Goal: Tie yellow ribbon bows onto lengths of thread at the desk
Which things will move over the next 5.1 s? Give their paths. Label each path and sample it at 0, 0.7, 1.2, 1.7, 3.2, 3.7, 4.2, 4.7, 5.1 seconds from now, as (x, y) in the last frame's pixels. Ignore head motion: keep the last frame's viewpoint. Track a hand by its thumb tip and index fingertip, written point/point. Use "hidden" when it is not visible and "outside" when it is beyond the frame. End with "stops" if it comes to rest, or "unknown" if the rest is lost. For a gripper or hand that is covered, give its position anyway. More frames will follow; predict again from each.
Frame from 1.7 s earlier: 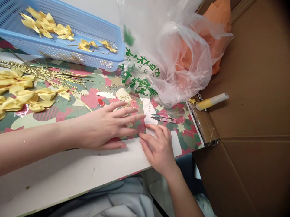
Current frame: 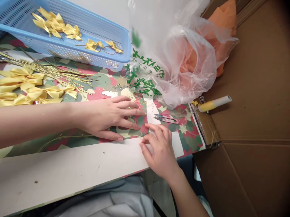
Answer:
thin gold thread: (131, 136) (133, 137) (135, 136) (135, 136) (125, 142) (121, 144) (116, 149) (114, 151) (106, 150)
left hand: (124, 138)/(141, 130) (126, 148)/(139, 137) (125, 145)/(142, 134) (125, 142)/(142, 135) (119, 148)/(142, 138) (119, 141)/(140, 135) (117, 142)/(138, 141) (107, 160)/(136, 140) (89, 147)/(118, 130)
right hand: (144, 142)/(144, 144) (145, 141)/(143, 136) (150, 138)/(148, 132) (149, 137)/(149, 140) (143, 164)/(139, 152) (140, 165)/(136, 151) (150, 174)/(143, 166) (144, 174)/(138, 164) (147, 177)/(141, 167)

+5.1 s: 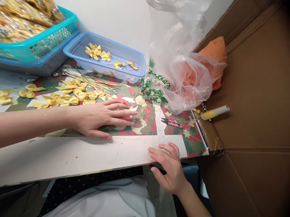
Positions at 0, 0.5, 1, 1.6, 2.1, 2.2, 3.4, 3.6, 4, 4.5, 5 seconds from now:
thin gold thread: (125, 140) (120, 139) (115, 137) (114, 140) (117, 141) (114, 139) (109, 139) (108, 140) (106, 141) (103, 140) (97, 141)
left hand: (112, 137)/(134, 126) (115, 142)/(135, 131) (109, 141)/(132, 127) (108, 135)/(129, 123) (110, 150)/(132, 136) (106, 145)/(127, 133) (96, 135)/(116, 124) (100, 149)/(124, 134) (92, 148)/(115, 133) (74, 148)/(96, 131) (52, 131)/(72, 116)
right hand: (155, 166)/(150, 157) (145, 164)/(141, 154) (139, 157)/(135, 145) (140, 166)/(136, 156) (134, 164)/(131, 152) (136, 165)/(132, 153) (137, 171)/(133, 160) (132, 170)/(128, 155) (131, 166)/(127, 153) (136, 172)/(131, 163) (136, 171)/(129, 163)

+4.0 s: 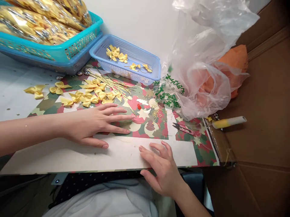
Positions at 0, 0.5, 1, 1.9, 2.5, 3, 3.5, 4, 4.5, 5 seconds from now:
thin gold thread: (121, 140) (118, 139) (114, 140) (123, 140) (114, 141) (114, 145) (118, 146) (118, 146) (130, 130) (130, 114)
left hand: (109, 146)/(131, 134) (94, 144)/(113, 130) (76, 126)/(93, 113) (100, 156)/(121, 136) (39, 160)/(65, 135) (80, 161)/(103, 141) (84, 164)/(106, 145) (114, 144)/(114, 145) (128, 127)/(121, 138) (128, 110)/(117, 124)
right hand: (144, 168)/(140, 155) (149, 175)/(144, 165) (150, 173)/(143, 165) (149, 173)/(143, 165) (150, 171)/(143, 164) (150, 169)/(143, 164) (145, 169)/(138, 163) (125, 146)/(127, 150) (135, 124)/(137, 132) (133, 112)/(141, 127)

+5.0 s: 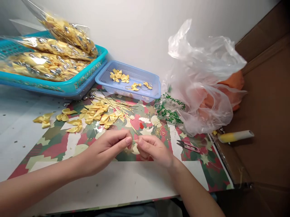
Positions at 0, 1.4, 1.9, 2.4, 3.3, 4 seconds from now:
thin gold thread: (134, 140) (123, 135) (128, 153) (120, 154) (132, 150) (133, 151)
right hand: (136, 140)/(145, 152) (147, 140)/(153, 150) (133, 157)/(139, 164) (138, 151)/(147, 158) (135, 150)/(141, 161) (136, 148)/(141, 158)

